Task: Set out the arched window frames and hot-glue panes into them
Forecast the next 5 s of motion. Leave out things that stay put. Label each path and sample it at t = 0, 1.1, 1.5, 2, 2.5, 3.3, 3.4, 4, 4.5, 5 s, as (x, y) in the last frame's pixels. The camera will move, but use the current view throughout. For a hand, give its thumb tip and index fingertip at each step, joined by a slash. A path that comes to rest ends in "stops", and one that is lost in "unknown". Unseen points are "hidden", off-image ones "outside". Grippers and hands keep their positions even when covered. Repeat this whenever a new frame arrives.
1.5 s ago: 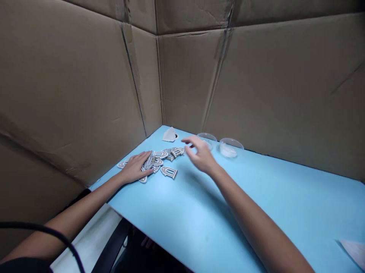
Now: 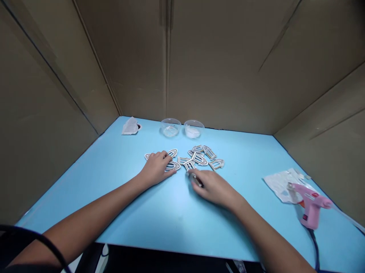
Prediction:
wooden arched window frame: hidden (149, 172) (149, 172) (154, 166) (162, 181) (162, 186) stops
wooden arched window frame: hidden (194, 174) (190, 182) (188, 190) stops
wooden arched window frame: hidden (214, 172) (203, 180) (200, 187) stops
wooden arched window frame: hidden hidden hidden hidden (213, 181) (214, 192) stops
wooden arched window frame: hidden (153, 158) (153, 158) (153, 158) (153, 158) (158, 158) (157, 154) (165, 162) (169, 159) (169, 162)
wooden arched window frame: (217, 164) (217, 164) (217, 164) (217, 164) (218, 166) (221, 171) (221, 172) (207, 165) (209, 169) (208, 170)
left hand: (174, 168)/(171, 164) (191, 200)/(198, 184) (186, 193)/(187, 190) (157, 173)/(159, 163) (162, 172)/(165, 169) (158, 160)/(160, 155) (158, 157)/(161, 152) (160, 157)/(168, 151) (158, 162)/(165, 166) (173, 172)/(170, 172)
right hand: (195, 181)/(189, 177) (212, 181)/(212, 174) (207, 173)/(202, 172) (197, 164)/(192, 155) (220, 184)/(212, 188) (218, 169)/(222, 166) (219, 166)/(221, 164) (206, 165)/(203, 162) (208, 167)/(208, 166) (197, 163)/(193, 159)

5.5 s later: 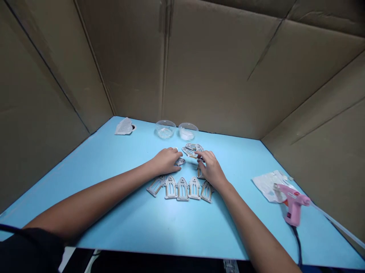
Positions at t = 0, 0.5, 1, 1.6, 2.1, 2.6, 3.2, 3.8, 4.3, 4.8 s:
wooden arched window frame: (180, 162) (172, 166) (170, 166) (170, 168) (170, 169) (169, 165) (168, 163) (165, 165) stops
wooden arched window frame: (200, 151) (200, 151) (202, 146) (178, 166) hidden hidden (180, 166) stops
wooden arched window frame: (193, 155) (195, 170) (194, 170) (194, 170) (194, 170) (194, 170) (194, 170) (194, 170) (191, 169) (190, 169)
left hand: (178, 166)/(181, 160) (175, 163)/(177, 159) (175, 195)/(178, 176) (172, 179)/(170, 159) (163, 174)/(170, 163) (167, 176)/(172, 163) (170, 183)/(175, 172) (173, 194)/(177, 171) (171, 191)/(178, 173) (177, 194)/(179, 169)
right hand: (201, 161)/(191, 158) (201, 168)/(189, 170) (202, 149)/(201, 146) (179, 164)/(183, 169) (168, 176)/(171, 171) (176, 168)/(172, 166) (192, 157)/(189, 159) (200, 166)/(195, 164) (191, 167)/(191, 168) (192, 165)/(189, 165)

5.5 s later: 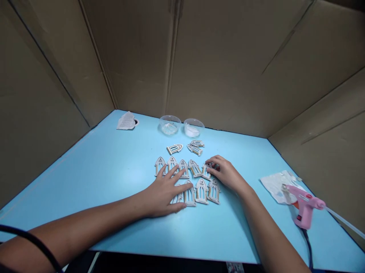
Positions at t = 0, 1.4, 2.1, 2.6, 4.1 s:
wooden arched window frame: (177, 199) (169, 203) (169, 203) (169, 203) (168, 194)
wooden arched window frame: (213, 191) (213, 191) (213, 191) (213, 191) (208, 199)
wooden arched window frame: (197, 143) (203, 146) (190, 154) (192, 157) (192, 157)
left hand: (185, 206)/(192, 186) (170, 148)/(174, 142) (172, 149)/(172, 145) (170, 163)/(173, 157) (174, 191)/(176, 167)
right hand: (207, 168)/(204, 165) (200, 145)/(202, 143) (188, 153)/(190, 150) (199, 163)/(199, 161) (204, 195)/(202, 184)

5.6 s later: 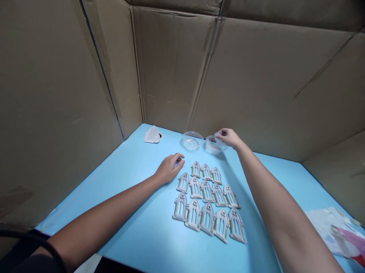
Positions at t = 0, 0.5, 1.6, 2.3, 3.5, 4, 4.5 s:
stack of translucent panes: (214, 149) (213, 146) (199, 162) (191, 180) (181, 167) stops
left hand: (184, 161)/(185, 160) (184, 162)/(185, 160) (184, 158)/(194, 158) (192, 178)/(200, 181) (190, 167)/(191, 171) (186, 165)/(187, 166) (186, 165)/(188, 167)
right hand: (215, 136)/(217, 136) (211, 142)/(213, 143) (200, 157)/(202, 153) (194, 179)/(192, 175) (205, 179)/(195, 177) (186, 202)/(186, 203) (183, 206)/(184, 206)

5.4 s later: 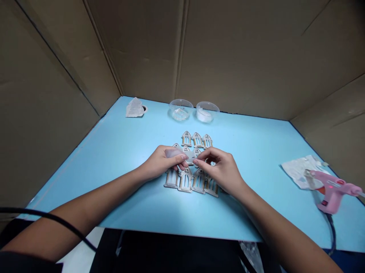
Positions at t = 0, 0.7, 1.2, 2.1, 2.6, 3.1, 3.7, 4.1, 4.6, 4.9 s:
translucent pane: (190, 160) (186, 179) (191, 160) (186, 180) (184, 182) stops
translucent pane: hidden hidden hidden hidden hidden (195, 165) (199, 180) (197, 180) stops
left hand: (190, 158)/(187, 164) (186, 149)/(183, 155) (190, 162)/(190, 164) (184, 152)/(183, 150) (183, 152)/(183, 151) (191, 164)/(191, 164) (188, 155)/(186, 157) (188, 156)/(186, 158) (189, 156)/(186, 159) (190, 160)/(184, 165)
right hand: (194, 160)/(198, 162) (187, 177)/(186, 178) (193, 162)/(195, 160) (188, 180)/(188, 180) (184, 196)/(188, 188) (198, 164)/(203, 162) (200, 178)/(201, 178) (200, 179)/(199, 179) (198, 181)/(203, 181) (195, 190)/(198, 184)

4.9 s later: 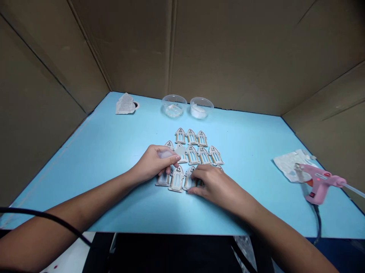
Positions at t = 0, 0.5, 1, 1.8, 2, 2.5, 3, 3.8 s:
stack of translucent panes: (169, 155) (174, 158) (175, 157) (175, 162) (178, 171) (174, 163) (175, 157) (174, 159)
translucent pane: hidden (208, 175) (207, 181) stops
translucent pane: hidden hidden hidden hidden (198, 182) (225, 176) (222, 177) (219, 180)
left hand: (183, 158)/(177, 164) (184, 165)/(188, 162) (187, 160)/(186, 161) (192, 169)/(185, 170) (196, 179)/(189, 180) (183, 162)/(187, 160) (185, 159)/(188, 158) (190, 164)/(186, 166)
right hand: (189, 189)/(192, 182) (207, 169)/(210, 169) (207, 175)/(206, 174) (203, 190)/(206, 182) (200, 185)/(199, 172) (229, 173)/(226, 166) (227, 176)/(225, 168) (218, 181)/(218, 178)

